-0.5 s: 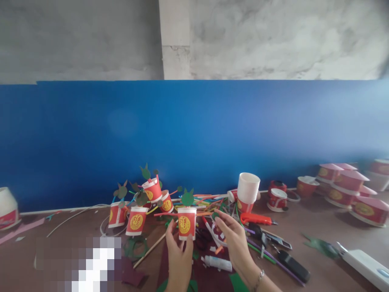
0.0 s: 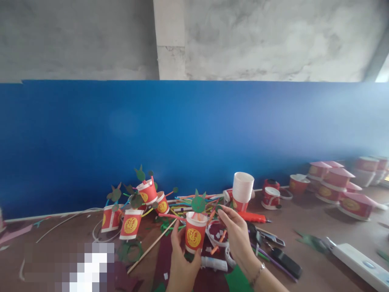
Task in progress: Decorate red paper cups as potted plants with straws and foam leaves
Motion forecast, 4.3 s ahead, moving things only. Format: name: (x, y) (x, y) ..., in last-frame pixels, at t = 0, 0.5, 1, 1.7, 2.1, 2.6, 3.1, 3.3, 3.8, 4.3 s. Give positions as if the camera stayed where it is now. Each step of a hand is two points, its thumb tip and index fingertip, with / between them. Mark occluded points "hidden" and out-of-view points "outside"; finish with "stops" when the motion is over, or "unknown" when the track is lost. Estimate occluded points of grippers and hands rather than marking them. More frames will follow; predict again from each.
left hand: (196, 246)/(178, 222) (198, 248)/(180, 222) (198, 247)/(181, 223) (196, 245)/(179, 221) (198, 247)/(180, 222) (201, 251)/(184, 224) (198, 246)/(180, 221) (198, 247)/(180, 222) (200, 249)/(182, 222) (203, 253)/(187, 225)
right hand: (219, 210)/(218, 208) (217, 209)/(219, 211) (220, 207)/(224, 210) (217, 209)/(219, 215) (218, 209)/(222, 214) (219, 209)/(225, 208) (213, 210)/(213, 205) (214, 209)/(212, 214) (214, 209)/(212, 215) (217, 209)/(219, 221)

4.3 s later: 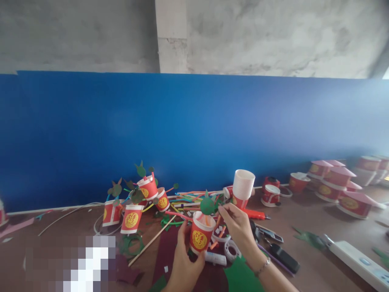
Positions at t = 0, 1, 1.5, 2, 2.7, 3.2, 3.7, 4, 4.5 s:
red paper cup with straws and green leaf: (201, 233) (194, 228) (196, 230) (205, 242) (201, 247) (194, 228) (194, 241) (192, 245) (189, 246)
small green foam circle: (221, 208) (220, 211) (224, 213) (229, 218) (210, 210) (204, 197) (195, 202) (196, 201) (198, 205)
left hand: (202, 248)/(187, 221) (196, 240)/(182, 217) (201, 243)/(187, 219) (204, 249)/(193, 222) (198, 210)/(201, 211) (188, 197)/(190, 200) (200, 207)/(198, 202) (202, 210)/(199, 214) (202, 211)/(198, 207)
right hand: (218, 206)/(219, 217) (205, 215)/(205, 221) (207, 220)/(209, 224) (206, 214)/(208, 228) unknown

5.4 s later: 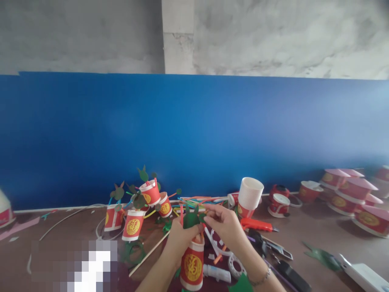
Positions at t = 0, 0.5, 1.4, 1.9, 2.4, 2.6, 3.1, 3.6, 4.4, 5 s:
red paper cup with straws and green leaf: (193, 264) (195, 265) (198, 265) (198, 266) (200, 266) (200, 267) (198, 267) (196, 262) (192, 260) (186, 250)
small green foam circle: (202, 217) (202, 217) (202, 215) (201, 215) hidden hidden hidden (200, 214) (200, 216) (193, 216)
left hand: (206, 223)/(202, 217) (206, 225)/(202, 222) (206, 222)/(201, 218) (206, 223)/(201, 221) (208, 223)/(203, 218) (208, 223)/(202, 225) (208, 223)/(202, 227) (205, 221)/(200, 218) (199, 216)/(197, 214) (191, 218)/(187, 213)
right hand: (205, 217)/(200, 205) (203, 217)/(200, 214) (203, 212)/(208, 220) (200, 214)/(203, 221) (199, 212)/(205, 223) (200, 212)/(206, 223) (200, 213)/(204, 223) (204, 210)/(200, 216) (202, 215)/(200, 222) (210, 232)/(210, 239)

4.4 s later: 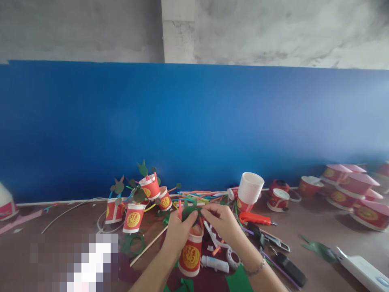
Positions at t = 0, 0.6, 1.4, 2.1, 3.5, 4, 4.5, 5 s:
red paper cup with straws and green leaf: (191, 252) (185, 243) (184, 236) (186, 242) stops
left hand: (198, 210)/(197, 209) (191, 212)/(187, 207) (177, 203)/(168, 189) (203, 229)/(213, 210) (199, 218)/(200, 220) (197, 213)/(196, 217) (196, 212)/(196, 217) (195, 223)/(201, 227)
right hand: (202, 210)/(200, 216) (210, 226)/(209, 233) (198, 256)/(194, 247) (204, 221)/(204, 225) (206, 219)/(205, 225) (205, 215)/(212, 225) (206, 214)/(211, 228) (206, 211)/(210, 225)

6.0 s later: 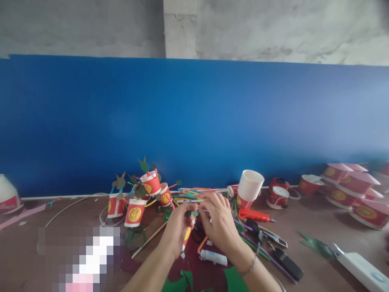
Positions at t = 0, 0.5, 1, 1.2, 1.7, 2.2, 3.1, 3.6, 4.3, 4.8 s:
small green foam circle: (189, 213) (195, 212) (197, 209) (198, 209) (198, 211) (195, 209) (199, 211) (200, 209) (198, 207) (197, 208)
left hand: (188, 200)/(192, 205) (192, 198)/(199, 208) (194, 208)/(195, 212) (194, 211)/(196, 213) (194, 212)/(197, 216) (191, 210)/(193, 214) (196, 211)/(197, 216) (197, 207)/(197, 216) (193, 208)/(195, 214) (194, 211)/(197, 214)
right hand: (203, 208)/(200, 212) (202, 211)/(198, 201) (202, 205)/(203, 211) (203, 208)/(204, 214) (202, 207)/(204, 215) (202, 213)/(193, 210) (202, 208)/(204, 214) (203, 205)/(207, 214) (207, 201)/(203, 201) (200, 210)/(198, 218)

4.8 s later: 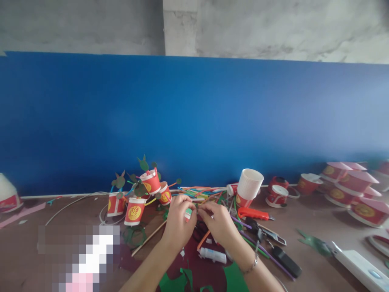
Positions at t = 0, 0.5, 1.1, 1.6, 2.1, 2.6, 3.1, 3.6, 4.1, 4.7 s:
red paper cup with straws and green leaf: (187, 218) (187, 218) (187, 218) (187, 218) (187, 218) (187, 218) (187, 218) (187, 218) (183, 228) (185, 230)
white glue tube: (213, 255) (213, 255) (213, 255) (213, 255) (206, 254) (206, 217) (206, 217) (210, 207) (202, 245) (201, 270)
left hand: (193, 209)/(196, 212) (194, 211)/(198, 214) (195, 210)/(198, 214) (188, 208)/(191, 212) (186, 207)/(189, 211) (189, 209)/(191, 213) (189, 210)/(191, 215) (189, 211)/(191, 214) (188, 205)/(187, 208) (191, 205)/(190, 210)
right hand: (199, 208)/(197, 216) (203, 212)/(200, 219) (203, 213)/(202, 221) (218, 224)/(216, 227) (211, 252)/(208, 244) (205, 221)/(206, 217) (206, 221)/(206, 217) (209, 211)/(209, 208) (200, 236)/(198, 234) (203, 204)/(201, 209)

